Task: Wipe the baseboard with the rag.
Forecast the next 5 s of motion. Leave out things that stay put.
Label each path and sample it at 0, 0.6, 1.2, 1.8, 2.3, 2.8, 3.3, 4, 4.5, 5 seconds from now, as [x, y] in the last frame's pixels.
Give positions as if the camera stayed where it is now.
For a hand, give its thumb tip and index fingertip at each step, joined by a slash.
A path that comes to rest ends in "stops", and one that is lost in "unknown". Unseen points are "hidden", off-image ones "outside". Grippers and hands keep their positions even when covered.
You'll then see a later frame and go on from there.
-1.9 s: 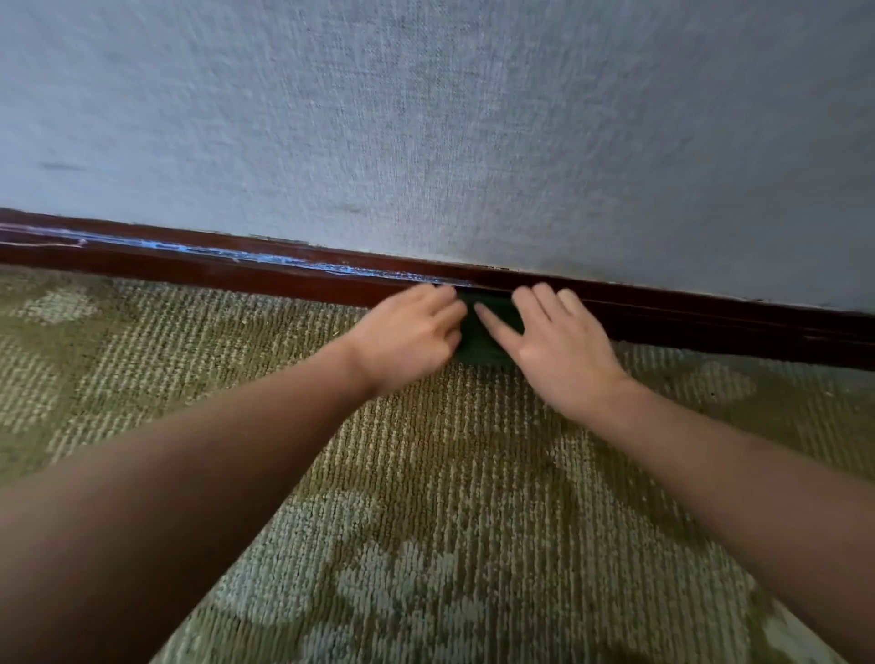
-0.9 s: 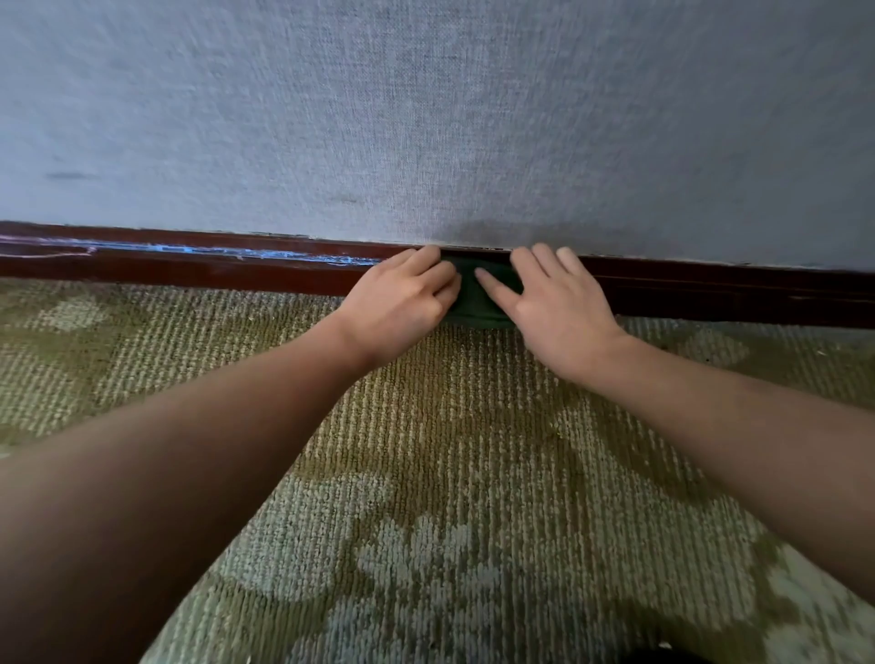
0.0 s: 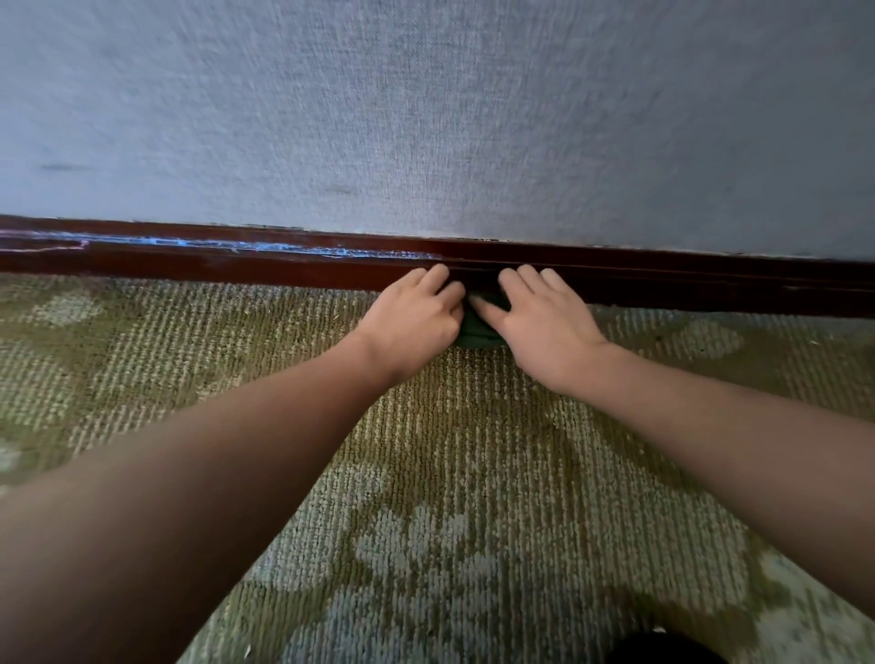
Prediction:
dark green rag: [477, 320] [475, 280] [445, 285] [454, 302] [447, 283] [445, 296] [432, 281] [419, 283] stops
left hand: [439, 325]/[450, 307] [435, 284]/[440, 276] [415, 286]/[425, 276] [403, 313]/[419, 297] [399, 277]/[414, 252] [411, 287]/[420, 276] [374, 280]/[388, 264] [388, 273]/[404, 255] [388, 265]/[404, 245] [386, 269]/[404, 244]
right hand: [505, 317]/[465, 276] [512, 276]/[469, 237] [479, 293]/[441, 240] [496, 299]/[445, 259] [492, 279]/[445, 233] [479, 295]/[443, 255] [478, 278]/[436, 233] [462, 279]/[426, 238] [461, 267]/[430, 234] [474, 279]/[430, 237]

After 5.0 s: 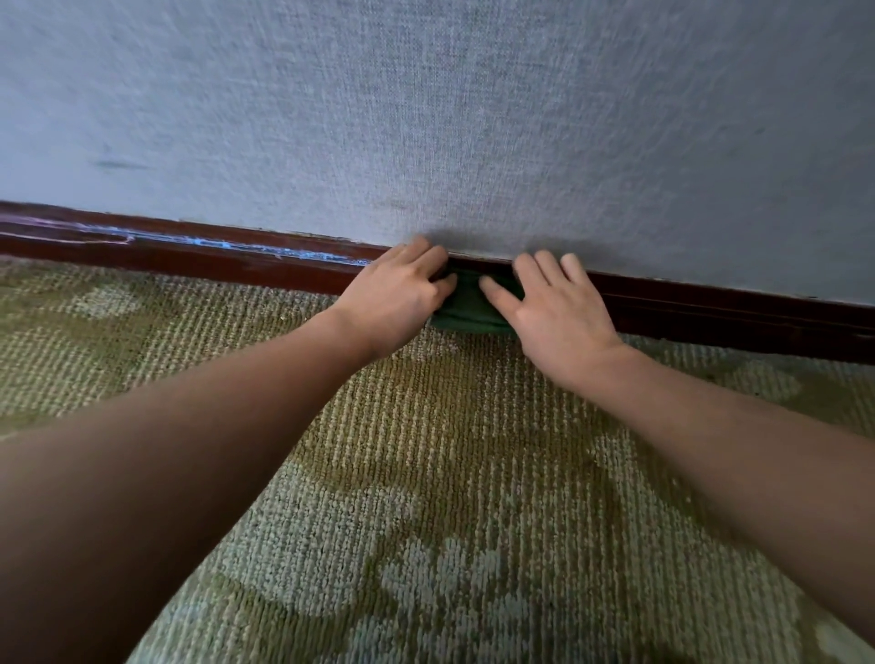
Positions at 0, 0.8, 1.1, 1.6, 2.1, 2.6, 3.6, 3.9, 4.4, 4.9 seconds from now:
dark green rag: [470, 301] [454, 296] [453, 300] [491, 303] [466, 301] [449, 291] [438, 295] [428, 289] [423, 294] [433, 293]
left hand: [432, 288]/[452, 262] [408, 288]/[435, 259] [405, 291]/[433, 262] [427, 302]/[448, 277] [415, 293]/[429, 275] [398, 291]/[405, 274] [380, 300]/[391, 284] [372, 297]/[385, 283] [389, 289]/[400, 273] [381, 292]/[410, 258]
right hand: [523, 304]/[480, 258] [497, 297]/[464, 256] [501, 297]/[463, 254] [536, 301]/[506, 258] [515, 302]/[475, 253] [501, 290]/[461, 242] [492, 294]/[452, 250] [482, 295]/[441, 250] [473, 293]/[437, 255] [485, 290]/[439, 245]

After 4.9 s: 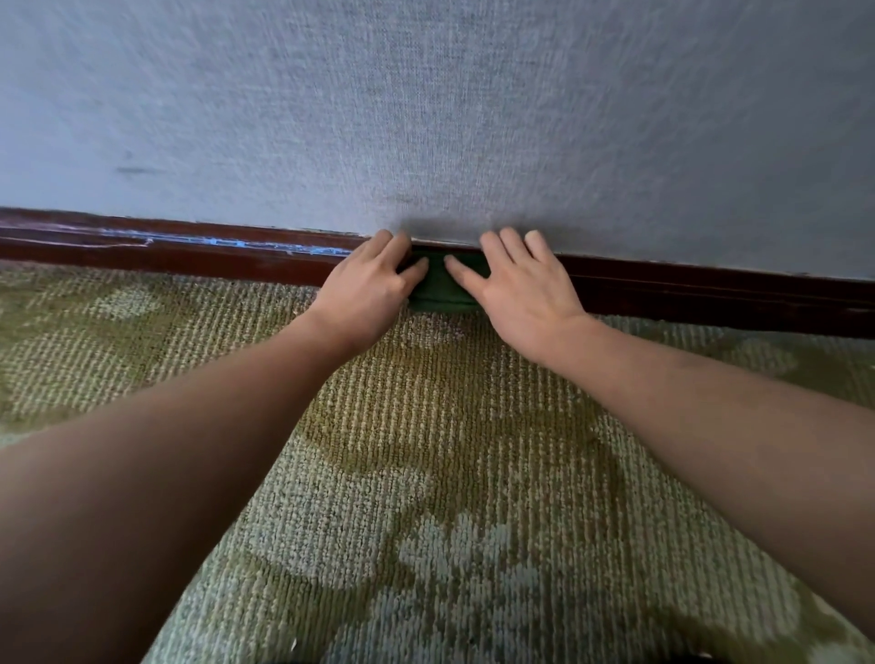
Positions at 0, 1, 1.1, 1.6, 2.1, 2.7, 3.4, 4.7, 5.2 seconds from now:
dark green rag: [439, 282] [447, 278] [447, 277] [425, 278] [434, 287] [436, 279] [431, 291] [416, 308] [419, 282]
left hand: [389, 283]/[416, 249] [389, 279]/[409, 251] [389, 281]/[411, 252] [362, 285]/[391, 250] [389, 282]/[412, 246] [375, 287]/[394, 258] [392, 279]/[407, 258] [360, 318]/[378, 297] [377, 274]/[386, 263]
right hand: [488, 277]/[443, 236] [498, 277]/[458, 231] [499, 277]/[459, 232] [476, 272]/[436, 229] [489, 292]/[442, 241] [487, 275]/[443, 227] [477, 288]/[438, 249] [454, 304]/[424, 274] [458, 278]/[431, 241]

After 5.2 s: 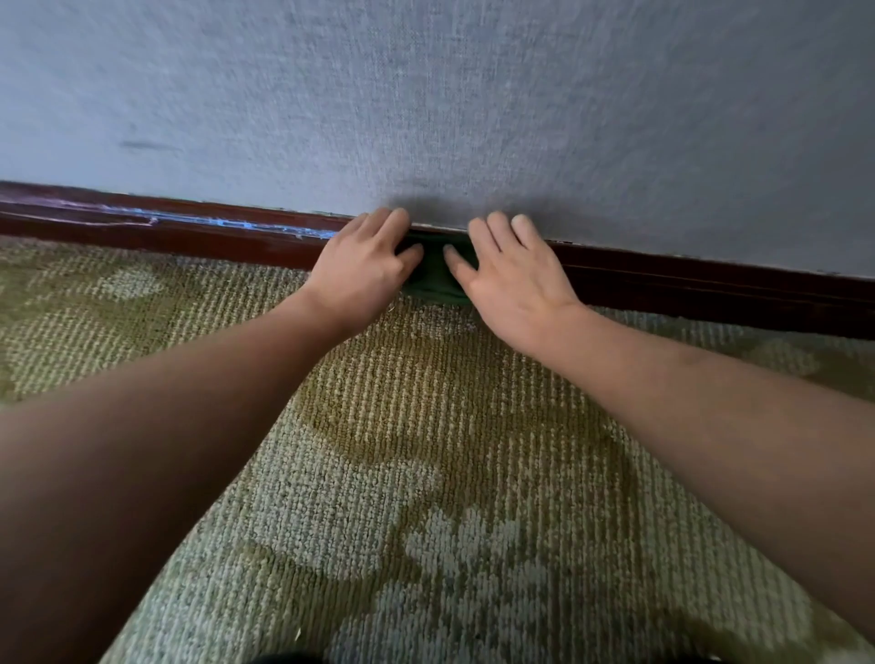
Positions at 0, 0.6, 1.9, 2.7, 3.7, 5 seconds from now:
dark green rag: [433, 271] [411, 271] [402, 268] [403, 270] [425, 264] [416, 268]
left hand: [390, 262]/[399, 250] [358, 277]/[377, 247] [363, 259]/[371, 255] [352, 283]/[359, 280] [373, 280]/[382, 268] [357, 285]/[373, 270]
right hand: [474, 268]/[447, 228] [458, 274]/[424, 228] [437, 274]/[431, 264] [450, 277]/[425, 254] [475, 276]/[439, 237] [469, 278]/[426, 241]

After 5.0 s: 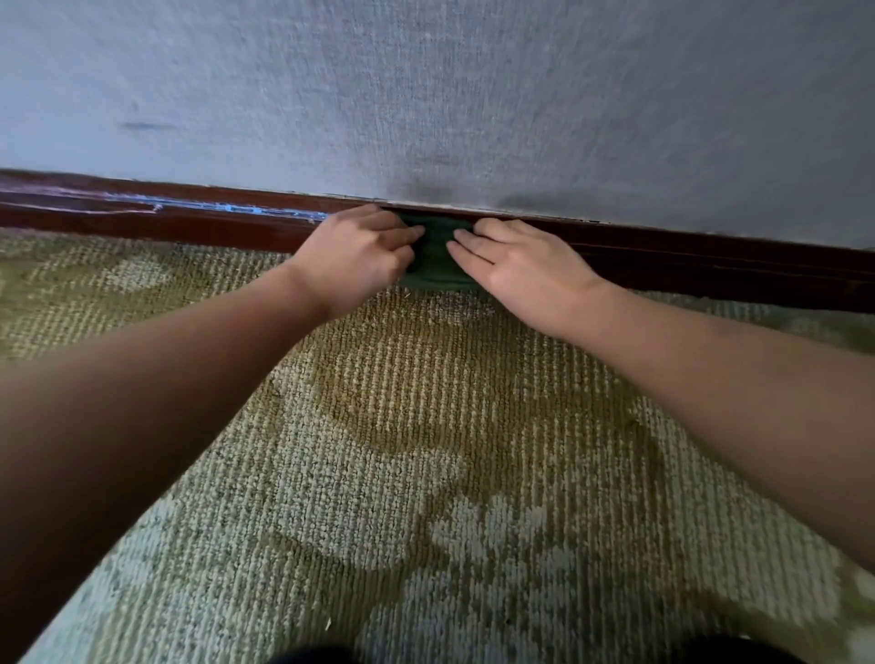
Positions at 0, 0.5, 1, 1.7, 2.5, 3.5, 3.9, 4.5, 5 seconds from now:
dark green rag: [435, 252] [404, 265] [374, 264] [379, 249] [380, 245] [374, 245] [367, 262] [366, 242] [345, 238]
left hand: [373, 271]/[390, 256] [352, 294]/[366, 276] [329, 275]/[338, 270] [332, 259]/[341, 245] [331, 255]/[345, 245] [325, 251]/[340, 243] [322, 259]/[328, 260] [311, 245]/[327, 241] [299, 246]/[307, 250]
right hand: [491, 262]/[445, 224] [449, 271]/[417, 237] [419, 272]/[387, 240] [439, 276]/[411, 241] [427, 258]/[393, 221] [422, 253]/[386, 217] [405, 262]/[378, 241] [417, 250]/[375, 214] [390, 249]/[356, 204]

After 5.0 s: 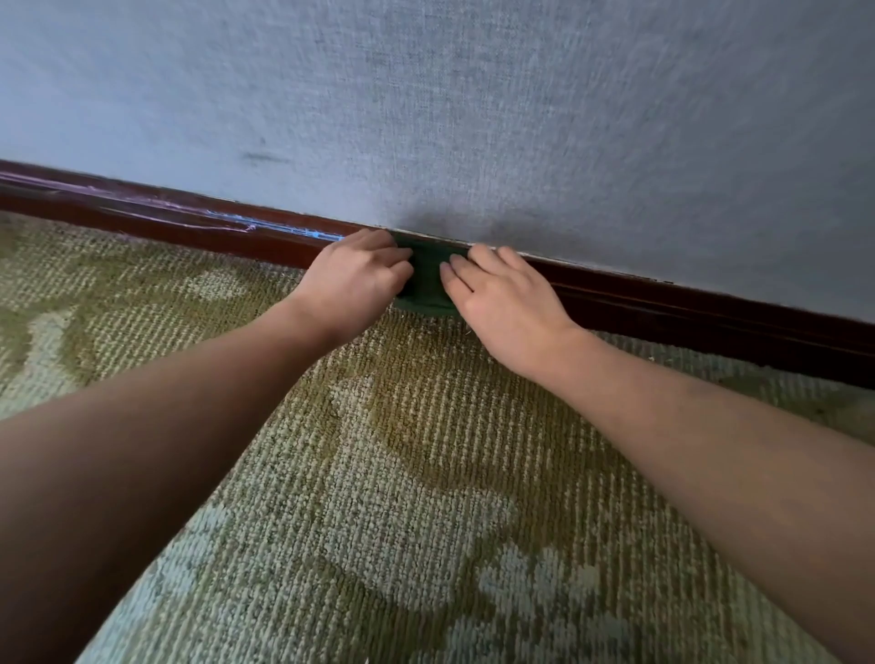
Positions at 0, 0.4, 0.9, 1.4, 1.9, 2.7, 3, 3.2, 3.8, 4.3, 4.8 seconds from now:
dark green rag: [427, 274] [426, 279] [433, 293] [443, 283] [419, 280] [418, 279] [425, 290] [443, 305] [457, 288] [464, 283] [418, 281]
left hand: [384, 278]/[390, 281] [379, 281]/[389, 279] [385, 296]/[393, 300] [404, 277]/[413, 278] [378, 271]/[384, 277] [369, 284]/[384, 277] [383, 291]/[390, 292] [397, 327]/[407, 314] [403, 303]/[424, 285] [414, 295]/[426, 285] [364, 285]/[381, 278]
right hand: [469, 289]/[441, 244] [474, 292]/[439, 248] [474, 305]/[448, 264] [485, 286]/[462, 247] [465, 285]/[436, 247] [467, 291]/[429, 245] [482, 310]/[451, 276] [500, 330]/[471, 296] [505, 299]/[466, 252] [513, 299]/[474, 249] [465, 292]/[426, 247]

